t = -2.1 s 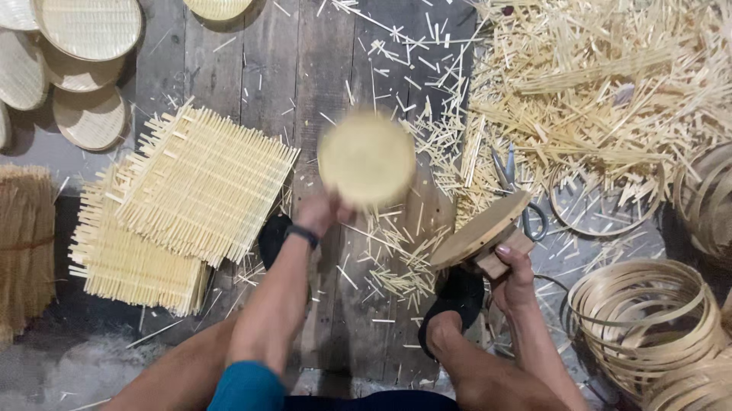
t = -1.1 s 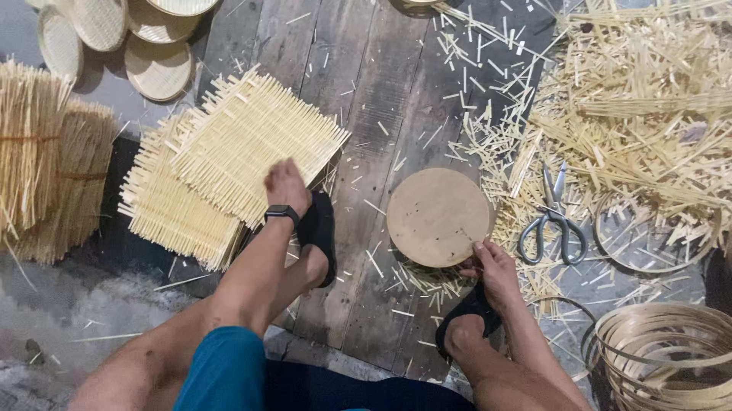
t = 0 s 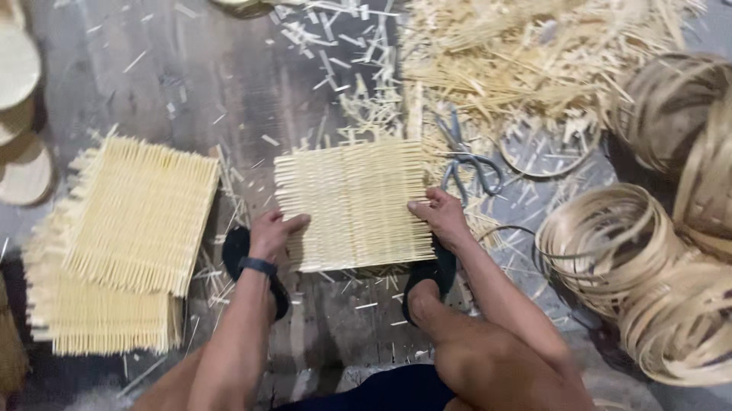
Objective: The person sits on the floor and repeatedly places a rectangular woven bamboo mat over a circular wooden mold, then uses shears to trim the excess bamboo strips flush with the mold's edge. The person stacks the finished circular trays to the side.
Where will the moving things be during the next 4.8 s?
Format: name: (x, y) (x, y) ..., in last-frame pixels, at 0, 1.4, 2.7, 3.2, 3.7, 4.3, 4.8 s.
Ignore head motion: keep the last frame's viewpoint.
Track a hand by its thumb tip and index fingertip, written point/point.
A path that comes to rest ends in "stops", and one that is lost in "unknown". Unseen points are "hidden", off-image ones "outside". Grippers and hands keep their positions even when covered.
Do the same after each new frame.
woven bamboo mat: (355, 205) (369, 195) (369, 195) (369, 195) (369, 195) (369, 195) (375, 180)
thin bamboo hoop: hidden (617, 283) (364, 207) (367, 198) (366, 202) (366, 206) (370, 190)
left hand: (306, 219)/(300, 214) (364, 190)/(355, 151) (313, 207)/(307, 200) (317, 200)/(310, 193) (318, 204)/(311, 197) (320, 208)/(313, 201) (349, 151)/(352, 144)
right hand: (413, 206)/(414, 197) outside (418, 200)/(416, 182) (415, 192)/(422, 182) (415, 193)/(418, 184) (415, 196)/(419, 188) (346, 243)/(338, 208)

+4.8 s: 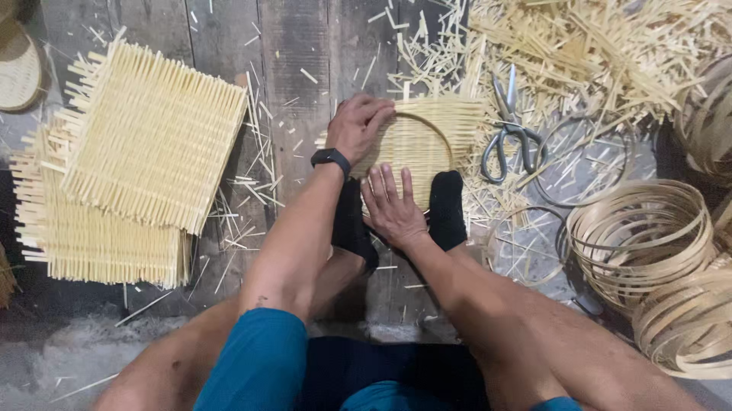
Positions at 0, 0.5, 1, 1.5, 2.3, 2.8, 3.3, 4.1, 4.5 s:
round wooden mold: hidden hidden hidden hidden (359, 201) (383, 184) (390, 190) stops
woven bamboo mat: (406, 148) (397, 175) (386, 175) (388, 179) (361, 202) (378, 191) (386, 196) stops
thin bamboo hoop: (404, 160) (398, 171) (387, 174) (390, 180) hidden hidden hidden hidden hidden
metal shears: (510, 128) (510, 128) (510, 128) (510, 128) (496, 152) (493, 189) (444, 181) (444, 175) (449, 173)
left hand: (388, 111)/(390, 102) (391, 112)/(390, 109) (382, 114)/(373, 124) (390, 126)/(379, 129) (319, 241)/(324, 216) (394, 208)/(348, 154) (404, 212)/(371, 156) (400, 219)/(376, 157) (394, 225)/(382, 158)
right hand: (365, 216)/(364, 176) (410, 117)/(409, 106) (422, 126)/(421, 128) (433, 127)/(431, 134) (485, 193)/(516, 170) (486, 217)/(496, 208) (450, 201)/(475, 180) (450, 186)/(472, 171) (458, 183)/(473, 170)

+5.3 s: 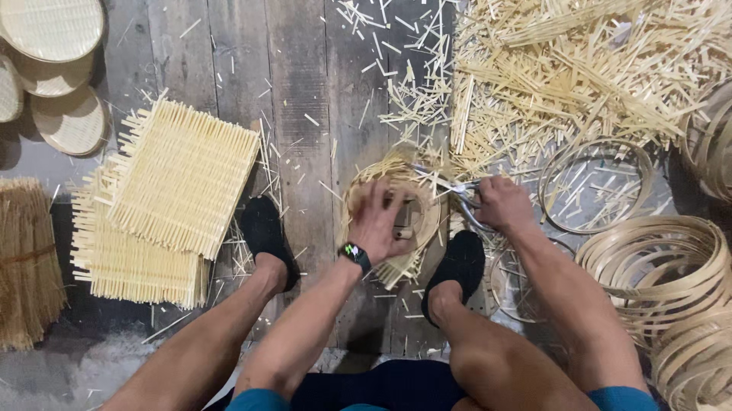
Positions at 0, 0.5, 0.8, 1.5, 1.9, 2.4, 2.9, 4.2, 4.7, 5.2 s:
woven bamboo mat: (395, 216) (389, 210) (388, 209) (389, 203) (387, 202) (390, 200) (395, 204) (391, 215) stops
metal shears: (460, 191) (461, 189) (448, 185) (458, 185) (463, 185) (462, 186) (451, 180) (468, 174) (507, 175) (529, 205)
left hand: (405, 246)/(397, 182) (402, 242)/(388, 184) (392, 238)/(396, 183) (412, 233)/(404, 195) (397, 243)/(408, 208) (418, 220)/(380, 177) (414, 240)/(401, 183) (388, 244)/(415, 216) (394, 236)/(412, 212) (404, 228)/(396, 192)
right hand: (470, 200)/(483, 186) (476, 200)/(488, 186) (461, 199)/(478, 179) (469, 203)/(488, 177) (476, 195)/(491, 182) (470, 197)/(485, 179) (479, 191)/(484, 175) (483, 195)/(498, 178) (500, 178)/(509, 182) (521, 219)/(530, 214)

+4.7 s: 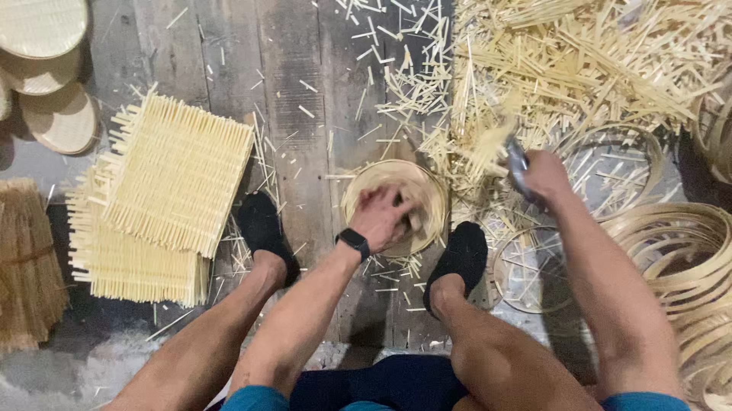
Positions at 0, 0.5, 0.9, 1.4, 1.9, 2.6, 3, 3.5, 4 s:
round wooden mold: (396, 208) (399, 206) (405, 209) (415, 218) (415, 218) (411, 214) (420, 204) (417, 202) (411, 203)
woven bamboo mat: (396, 208) (412, 203) (420, 209) (429, 214) (428, 214) (415, 213) (421, 204) (416, 202) (403, 208)
metal shears: (517, 163) (540, 194) (578, 112) (524, 164) stops
left hand: (401, 227)/(418, 203) (410, 218)/(402, 181) (397, 196)/(379, 161) (421, 172)/(416, 164) (425, 174)/(420, 167) (373, 198)/(367, 196) (372, 214)/(380, 218) (388, 231)/(394, 231) (380, 222)/(379, 219)
right hand: (510, 167)/(519, 170) (532, 209)/(541, 204) (553, 115)/(577, 137) (456, 209)/(458, 204) (453, 210)/(458, 210) (457, 216)/(461, 217) (459, 226)/(453, 228) (452, 228)/(448, 233) (444, 222)/(474, 183)

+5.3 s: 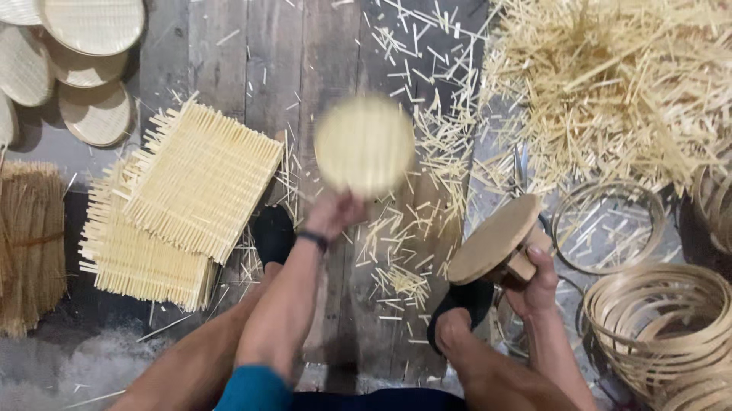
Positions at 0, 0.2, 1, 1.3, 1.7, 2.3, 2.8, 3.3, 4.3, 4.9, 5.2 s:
round wooden mold: (498, 241) (477, 243) (405, 222) (407, 218) (398, 248) hidden hidden hidden hidden hidden hidden
woven bamboo mat: (364, 146) outside stops
woven bamboo mat: (204, 179) (204, 179) (196, 169) (192, 165) (342, 163) (406, 220) (427, 217) stops
thin bamboo hoop: hidden hidden hidden hidden hidden hidden hidden outside (418, 237) (430, 195) (430, 189)
left hand: (347, 188)/(351, 182) (360, 169)/(341, 145) (252, 205)/(228, 186) (239, 197)/(225, 184) (344, 231)/(353, 217) (347, 217)/(347, 210) (336, 202)/(315, 186) (381, 186)/(371, 160) (333, 142)/(347, 151) (378, 186)/(374, 179) (378, 178)/(374, 171)
right hand: (534, 250)/(510, 232) (514, 250)/(491, 231) (464, 238)/(453, 243) (469, 238)/(455, 242) (491, 216)/(471, 220) (449, 227)/(452, 219) (572, 259)/(578, 257) outside (511, 187)/(514, 177) (485, 198)/(495, 189) (484, 194)/(493, 186)

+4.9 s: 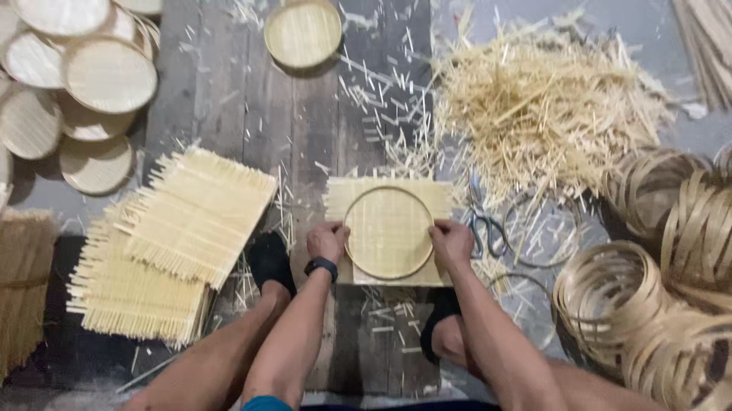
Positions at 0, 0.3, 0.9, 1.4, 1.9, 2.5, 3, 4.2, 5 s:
woven bamboo mat: (389, 231) (389, 231) (389, 231) (389, 231) (389, 231) (407, 221) (402, 219) (406, 228) (403, 240)
thin bamboo hoop: (389, 233) (388, 229) (389, 231) (389, 229) (403, 227) (405, 228) (403, 229) (402, 234) (399, 243)
left hand: (346, 230)/(342, 226) (345, 224)/(341, 220) (346, 228)/(339, 222) (344, 226)/(341, 221) (363, 207)/(359, 197) (397, 188)/(395, 183) (397, 188)/(397, 180) (394, 191)/(394, 188) (394, 190)/(391, 195)
right hand: (431, 229)/(437, 223) (430, 226)/(435, 221) (432, 227)/(437, 220) (433, 224)/(439, 218) (399, 249)/(411, 210) (376, 276)/(378, 242) (376, 280)/(378, 247) (372, 282)/(377, 247) (410, 194)/(409, 193)

